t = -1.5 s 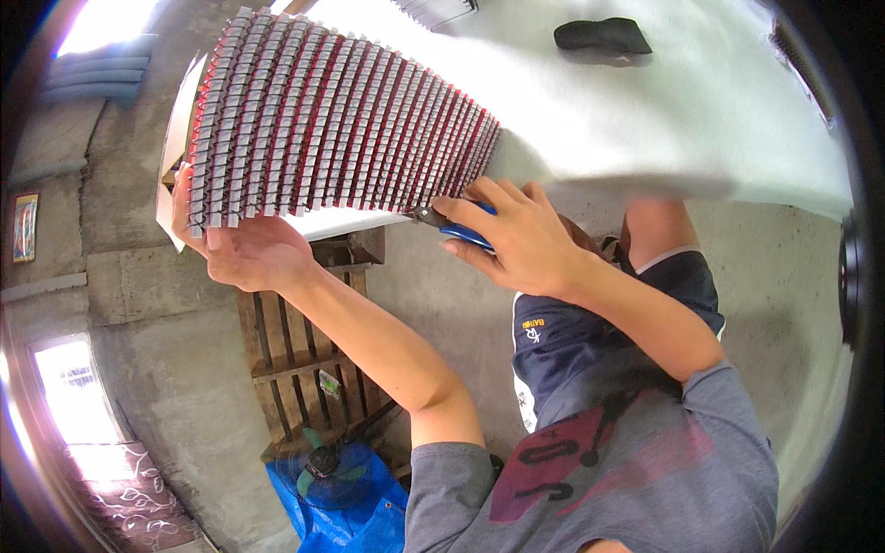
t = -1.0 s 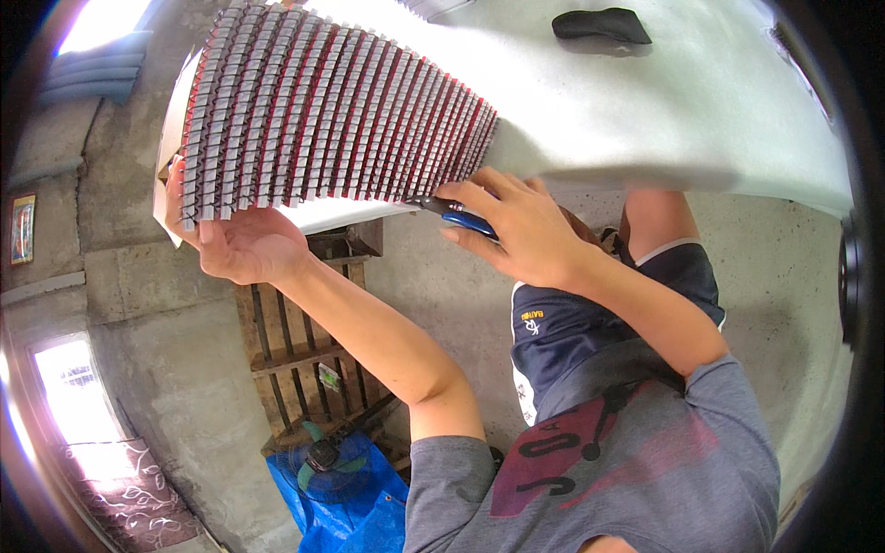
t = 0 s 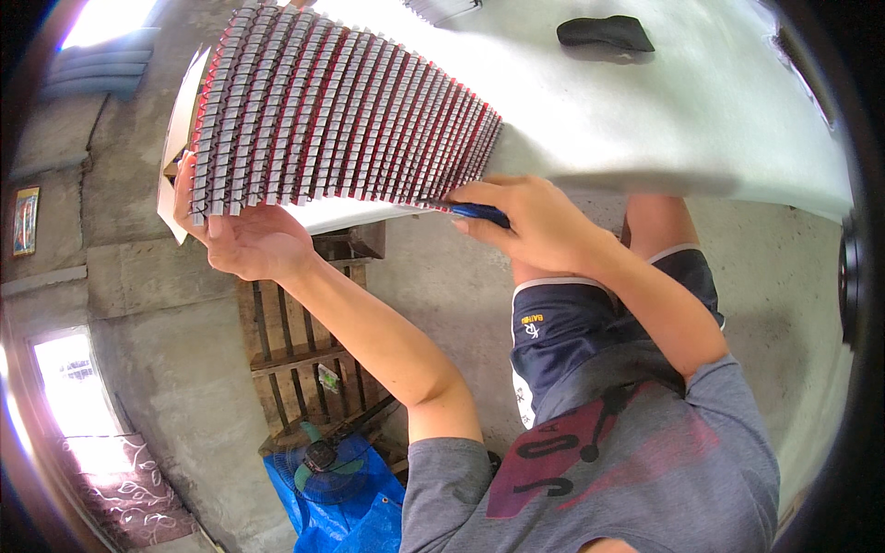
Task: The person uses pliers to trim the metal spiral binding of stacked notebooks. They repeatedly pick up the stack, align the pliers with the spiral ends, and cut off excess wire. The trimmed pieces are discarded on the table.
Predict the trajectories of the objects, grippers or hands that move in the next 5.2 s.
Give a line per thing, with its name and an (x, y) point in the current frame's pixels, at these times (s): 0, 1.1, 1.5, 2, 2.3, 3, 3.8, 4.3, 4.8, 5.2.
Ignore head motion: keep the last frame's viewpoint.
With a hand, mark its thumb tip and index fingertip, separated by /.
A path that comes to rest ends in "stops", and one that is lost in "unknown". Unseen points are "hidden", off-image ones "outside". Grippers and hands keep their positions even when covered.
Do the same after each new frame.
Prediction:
blue-handled cutting pliers: (470, 210) (478, 212) (475, 211) (481, 209) (481, 213) (484, 218) (481, 210) (487, 212) (494, 219) (489, 213)
right hand: (466, 227)/(459, 200) (475, 230)/(468, 197) (480, 228)/(466, 195) (476, 223)/(469, 205) (484, 229)/(473, 197) (481, 231)/(471, 205) (490, 229)/(474, 198) (483, 226)/(477, 209) (506, 237)/(490, 200) (500, 233)/(484, 202)

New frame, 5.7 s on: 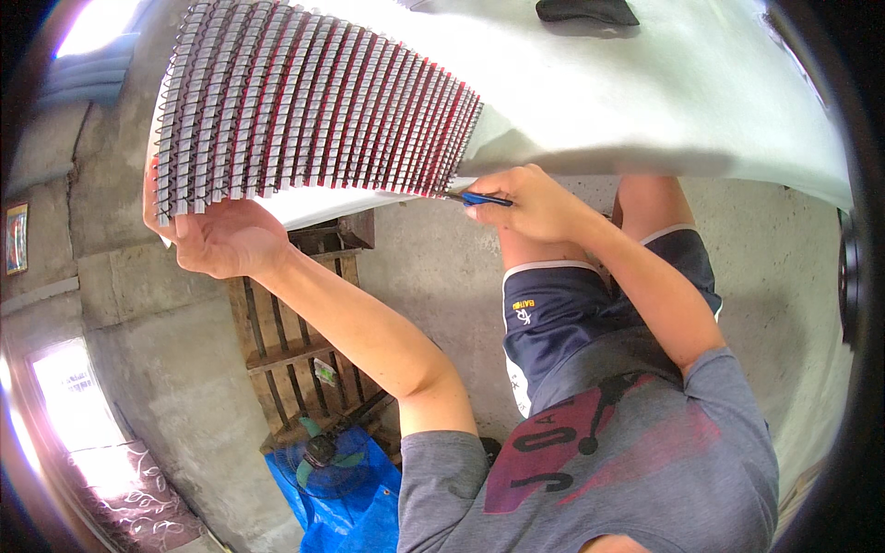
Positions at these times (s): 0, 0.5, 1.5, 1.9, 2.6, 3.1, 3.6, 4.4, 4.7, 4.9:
blue-handled cutting pliers: (478, 199) (478, 198) (484, 203) (480, 202) (484, 201) (485, 204) (481, 202) (518, 214) (718, 91) (738, 87)
stack of red spiral notebooks: (307, 106) (308, 106) (313, 108) (310, 112) (310, 114) (311, 111) (314, 111) (294, 97) stops
left hand: (167, 224)/(159, 167) (166, 227)/(158, 168) (164, 227)/(159, 170) (163, 229)/(162, 177) (171, 228)/(160, 170) (168, 225)/(166, 174) (168, 222)/(167, 169) (190, 213)/(167, 161) (165, 241)/(155, 156) (138, 259)/(136, 164)
right hand: (475, 215)/(472, 198) (491, 218)/(474, 183) (493, 220)/(478, 188) (493, 219)/(476, 187) (485, 213)/(477, 196) (496, 219)/(481, 187) (495, 220)/(479, 190) (522, 228)/(510, 188) (697, 109)/(701, 76) (707, 93)/(713, 67)

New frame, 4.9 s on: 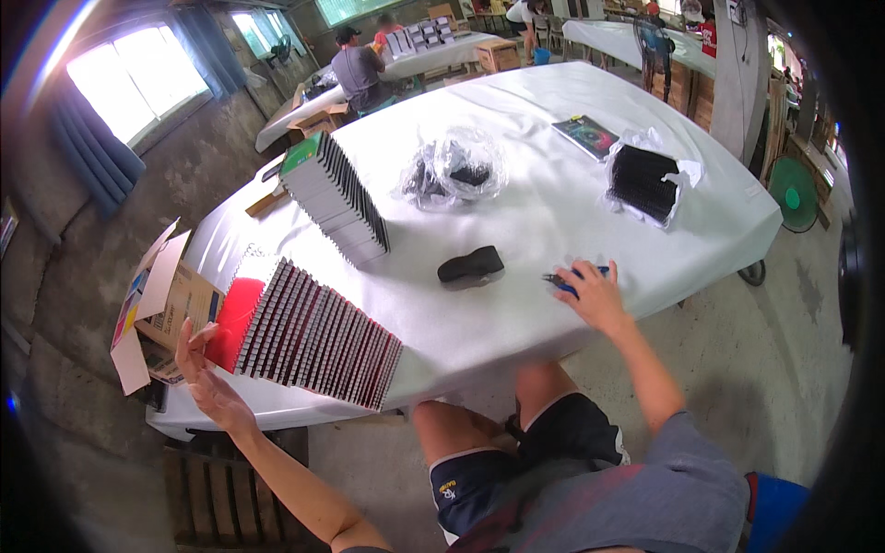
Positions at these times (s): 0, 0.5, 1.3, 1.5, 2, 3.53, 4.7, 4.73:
stack of red spiral notebooks: (304, 332) (309, 339) (311, 323) (312, 314) (316, 316) (343, 305) (315, 322) (315, 321)
left hand: (187, 388)/(186, 323) (295, 362)/(314, 348) (311, 373)/(338, 360) (314, 373)/(343, 358) (336, 388)/(310, 356) (316, 422)/(298, 403) (245, 349)/(224, 332) (248, 354)/(221, 339)
right hand: (556, 295)/(561, 271) (409, 377)/(407, 366) (368, 306)/(358, 335) (366, 298)/(354, 312) (394, 403)/(404, 327) (425, 316)/(384, 284) (378, 260)/(337, 265) (377, 260)/(336, 263)

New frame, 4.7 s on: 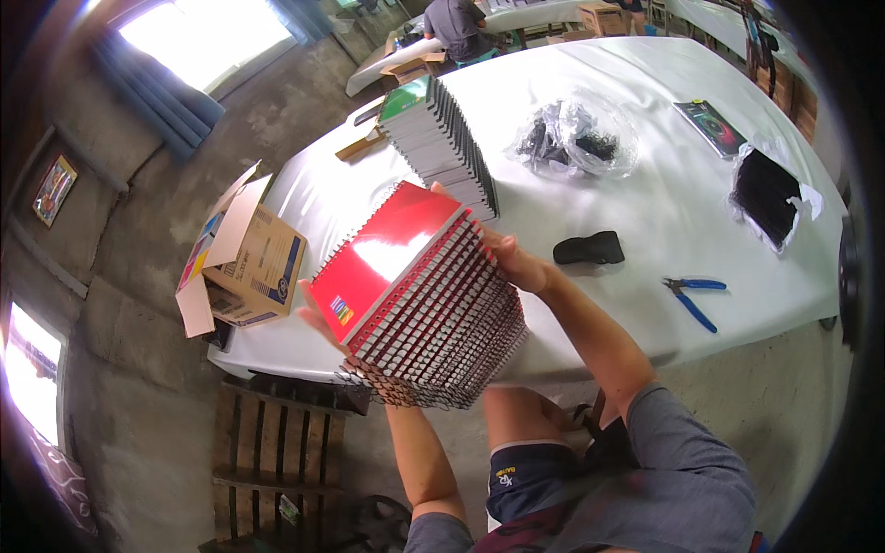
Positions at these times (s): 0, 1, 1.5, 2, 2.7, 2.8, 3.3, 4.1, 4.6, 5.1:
blue-handled cutting pliers: (691, 296) (691, 296) (691, 296) (691, 296) (691, 296) (691, 296) (691, 296) (691, 296) (687, 289) (555, 408)
stack of red spiral notebooks: (416, 297) (413, 308) (413, 305) (409, 314) (398, 326) (398, 327) (419, 310) (427, 308) stops
left hand: (330, 324)/(299, 301) (383, 351)/(405, 332) (374, 351)/(395, 334) (407, 353)/(423, 335) (397, 359)/(417, 342) (399, 359)/(418, 342) (378, 346)/(395, 329) (346, 393)/(369, 358) (464, 393)/(446, 392) (464, 392)/(451, 387)
right hand: (499, 234)/(444, 227) (497, 248)/(439, 242) (502, 249)/(430, 238) (503, 265)/(453, 252) (493, 267)/(448, 272) (478, 272)/(444, 282) (496, 254)/(453, 250) (518, 239)/(490, 222) (684, 310)/(695, 273) (561, 417)/(556, 386)

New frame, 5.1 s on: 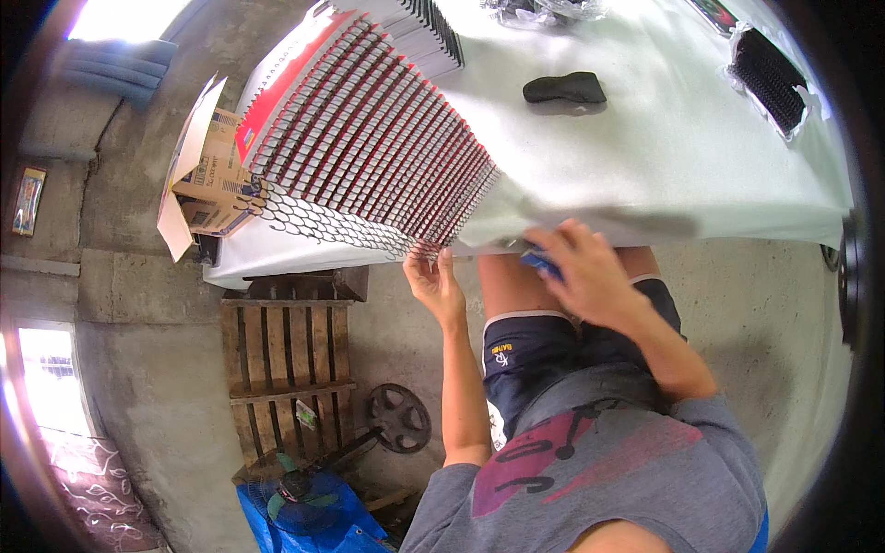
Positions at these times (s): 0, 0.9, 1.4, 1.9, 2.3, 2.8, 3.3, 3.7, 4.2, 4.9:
blue-handled cutting pliers: (539, 261) (478, 249) (478, 249) (481, 248) (475, 250) (477, 249) (476, 247) (475, 248) (519, 194) (501, 164)
bunch of black wire clippings: hidden hidden hidden hidden hidden hidden hidden hidden (438, 279) (429, 263)
left hand: (439, 248)/(425, 244) (436, 249)/(437, 250) (435, 251)/(439, 251) (444, 256)/(441, 250) (449, 255)/(440, 247) (440, 261)/(428, 249) (436, 259)/(439, 253) (437, 255)/(438, 247) (413, 276)/(422, 260) (436, 238)/(424, 241)
right hand: (545, 271)/(536, 233) (492, 262)/(483, 232) (502, 261)/(487, 236) (497, 259)/(485, 227) (496, 264)/(481, 234) (496, 257)/(481, 230) (493, 260)/(480, 230) (497, 261)/(479, 232) (479, 224)/(508, 170) (458, 210)/(498, 150)

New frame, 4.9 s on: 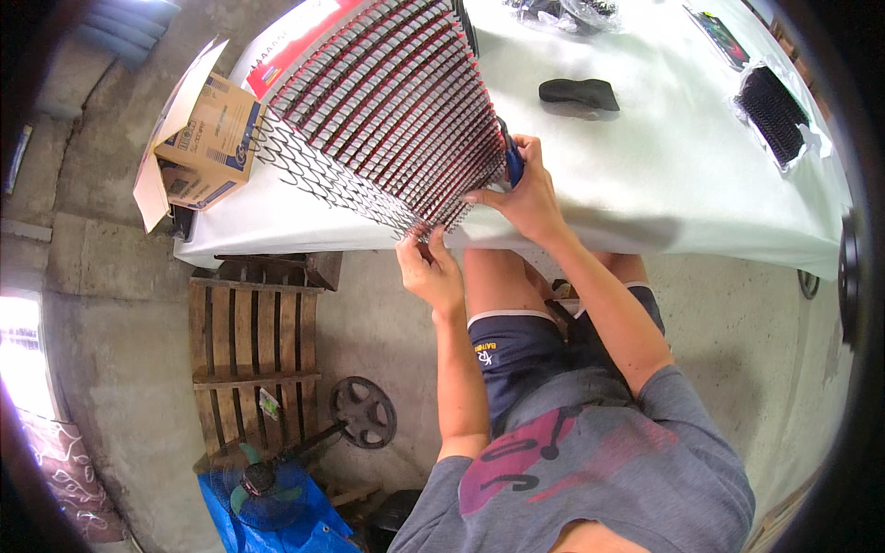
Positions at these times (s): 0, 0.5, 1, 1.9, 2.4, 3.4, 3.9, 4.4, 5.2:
blue-handled cutting pliers: (512, 156) (524, 164) (477, 232) (474, 232) (470, 232) (453, 230) (493, 203) (504, 227) (481, 229)
bunch of black wire clippings: (425, 250) (417, 258) (420, 254) (421, 257) (424, 260) (434, 276) (406, 266) hidden hidden
left hand: (435, 224)/(421, 226) (425, 236)/(423, 233) (422, 235)/(420, 230) (424, 240)/(421, 235) (427, 242)/(425, 240) (400, 259)/(413, 249) (389, 241)/(393, 238) (371, 254)/(387, 257) (420, 229)/(418, 224)
right hand: (463, 197)/(509, 142) (486, 183)/(519, 149) (489, 245)/(485, 215) (493, 243)/(479, 216) (489, 245)/(474, 211) (470, 248)/(464, 223) (476, 229)/(477, 184) (493, 248)/(476, 212) (496, 245)/(483, 204)

